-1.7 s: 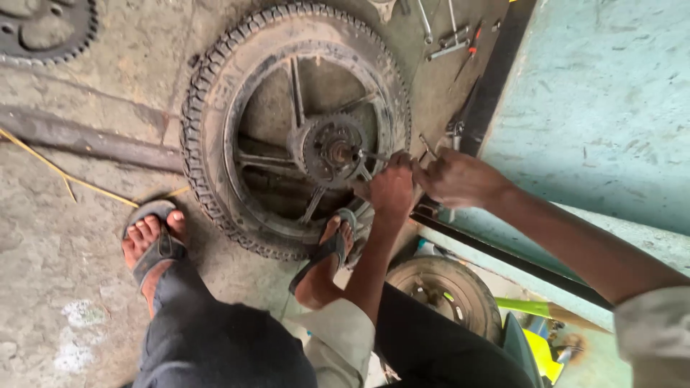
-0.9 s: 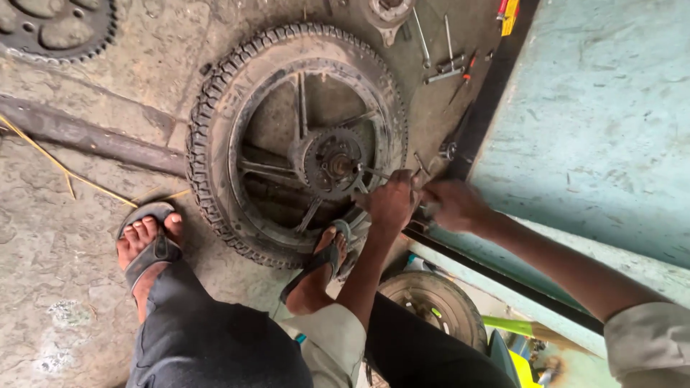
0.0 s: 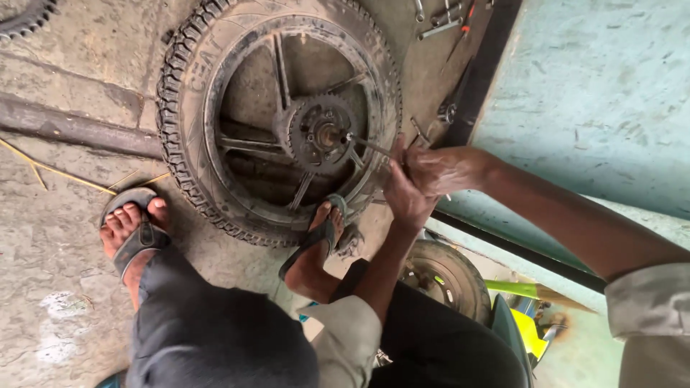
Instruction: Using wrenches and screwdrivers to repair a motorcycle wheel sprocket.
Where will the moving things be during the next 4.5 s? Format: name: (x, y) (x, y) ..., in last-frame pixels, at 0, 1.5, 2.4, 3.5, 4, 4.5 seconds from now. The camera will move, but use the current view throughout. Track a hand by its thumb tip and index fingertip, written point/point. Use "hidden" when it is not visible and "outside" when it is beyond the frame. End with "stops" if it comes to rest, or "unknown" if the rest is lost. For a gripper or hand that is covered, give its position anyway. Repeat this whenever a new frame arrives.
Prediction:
T-handle socket wrench: (401, 157) (441, 194) (439, 221) (421, 198) (433, 202) (432, 211)
left hand: (452, 176)/(392, 159) (430, 206)/(435, 179) (447, 229)/(441, 209) (433, 205)/(424, 193) (440, 205)/(430, 195) (421, 202)/(424, 188)
right hand: (426, 143)/(423, 147) (451, 208)/(447, 203) (480, 228)/(476, 208) (456, 209)/(444, 202) (463, 204)/(445, 191) (487, 211)/(480, 205)

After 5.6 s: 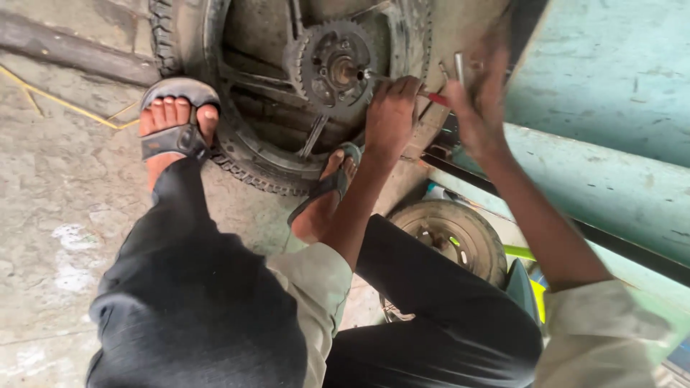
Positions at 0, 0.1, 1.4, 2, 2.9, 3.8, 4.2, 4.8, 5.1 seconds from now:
T-handle socket wrench: (420, 92) (417, 86) (423, 101) (424, 90) (431, 84) (392, 140) (385, 139) (378, 124) (379, 121)
left hand: (414, 94)/(416, 82) (411, 94)/(414, 82) (422, 107)/(420, 97) (465, 149)/(440, 72) (490, 81)/(470, 62) (389, 138)/(388, 124) (385, 135)/(382, 126) (424, 168)/(384, 92) (427, 142)/(405, 97)
right hand: (476, 60)/(523, 15) (485, 61)/(542, 13) (453, 119)/(434, 107) (471, 117)/(487, 108) (460, 91)/(473, 95) (409, 160)/(403, 147) (413, 159)/(398, 144) (424, 142)/(443, 143) (410, 141)/(419, 137)

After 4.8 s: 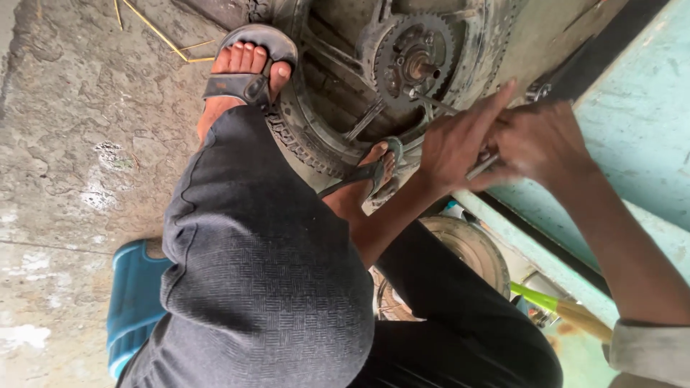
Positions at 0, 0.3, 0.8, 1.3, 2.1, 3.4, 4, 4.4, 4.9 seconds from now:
T-handle socket wrench: (474, 121) (480, 117) (486, 119) (508, 116) (520, 123) (519, 119) (512, 121) stops
left hand: (519, 177)/(507, 89) (534, 152)/(519, 101) (542, 162)/(525, 121) (523, 149)/(524, 108) (546, 195)/(542, 92) (554, 181)/(551, 98) (550, 180)/(542, 104) (577, 158)/(556, 92) (574, 162)/(558, 100)
right hand: (506, 152)/(528, 159) (499, 148)/(512, 146) (504, 140)/(511, 132) (518, 138)/(526, 127) (547, 142)/(538, 130) (535, 151)/(535, 136) (530, 138)/(531, 134) (531, 155)/(541, 142) (538, 138)/(548, 145)

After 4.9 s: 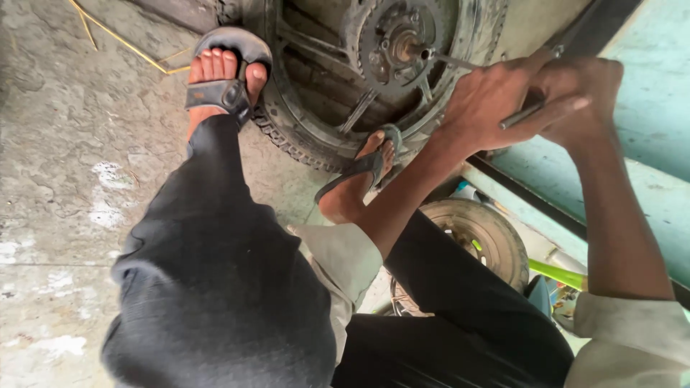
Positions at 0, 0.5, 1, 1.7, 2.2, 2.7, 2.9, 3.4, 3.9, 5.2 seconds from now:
T-handle socket wrench: (498, 75) (485, 109) (478, 103) (483, 89) (479, 93) (489, 102) (489, 106) (473, 121) (467, 117) (475, 108)
left hand: (572, 110)/(549, 42) (520, 146)/(499, 89) (512, 135)/(491, 90) (584, 109)/(543, 103) (579, 99)/(532, 100) (602, 111)/(533, 117) (562, 146)/(523, 125) (527, 158)/(492, 123) (523, 156)/(492, 125) (561, 127)/(511, 133)
right hand: (533, 90)/(545, 96) (511, 127)/(501, 113) (492, 126)/(486, 110) (512, 112)/(534, 112) (498, 110)/(523, 108) (508, 112)/(546, 79) (539, 117)/(541, 102) (502, 148)/(488, 125) (494, 140)/(486, 122) (506, 121)/(538, 133)

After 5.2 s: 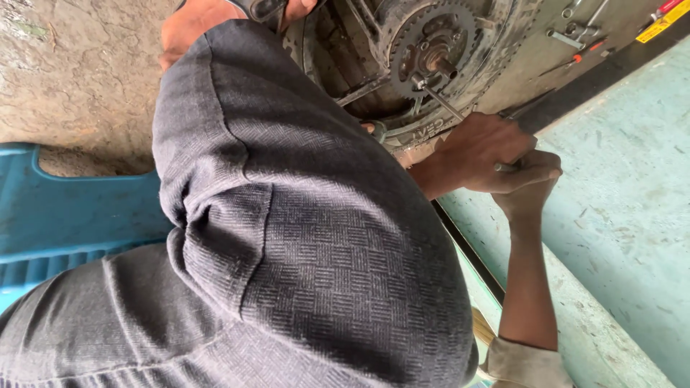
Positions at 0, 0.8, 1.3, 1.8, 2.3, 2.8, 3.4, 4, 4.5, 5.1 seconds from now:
T-handle socket wrench: (480, 134) (504, 132) (492, 119) (499, 118) (494, 131) (487, 131) (486, 115) (492, 115) (493, 125) (503, 128)
left hand: (553, 178)/(504, 167) (519, 181)/(506, 127) (513, 167)/(501, 119) (498, 148)/(516, 114) (490, 140)/(495, 121) (494, 123)/(491, 114) (486, 127)/(489, 111) (481, 126)/(490, 108) (504, 141)/(504, 102) (549, 213)/(560, 129)
right hand: (490, 155)/(508, 176) (507, 163)/(518, 140) (502, 159)/(511, 124) (516, 134)/(506, 131) (554, 171)/(554, 153) (540, 171)/(566, 162) (528, 115)/(504, 151) (543, 110)/(615, 89) (518, 150)/(515, 125) (521, 152)/(533, 170)

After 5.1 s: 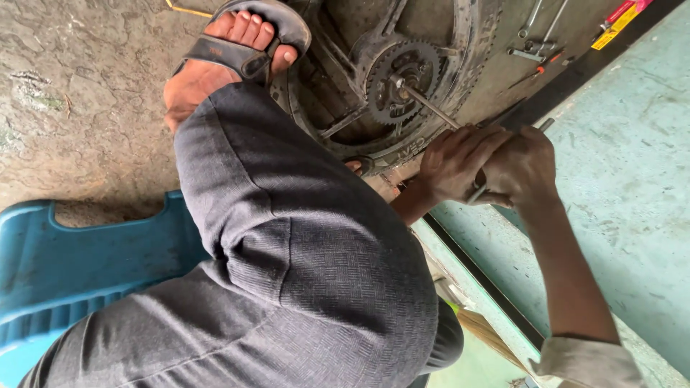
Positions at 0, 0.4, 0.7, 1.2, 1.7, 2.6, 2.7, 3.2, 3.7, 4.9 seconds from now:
T-handle socket wrench: (461, 131) (450, 123) (461, 126) (445, 129) (448, 128) (454, 123) (456, 120) (452, 120) (450, 113) (444, 117)
left hand: (512, 204)/(506, 128) (529, 178)/(492, 156) (488, 184)/(476, 128) (468, 184)/(459, 132) (482, 194)/(486, 110) (473, 123)/(470, 109) (469, 125)/(461, 112) (451, 135)/(454, 114) (455, 129)/(451, 113) (454, 127)/(452, 114)
right hand: (483, 151)/(496, 167) (464, 149)/(474, 145) (491, 170)/(481, 138) (464, 161)/(460, 134) (479, 158)/(498, 162) (495, 117)/(500, 102) (508, 128)/(572, 112) (506, 163)/(468, 134) (468, 126)/(462, 115) (472, 133)/(463, 112)

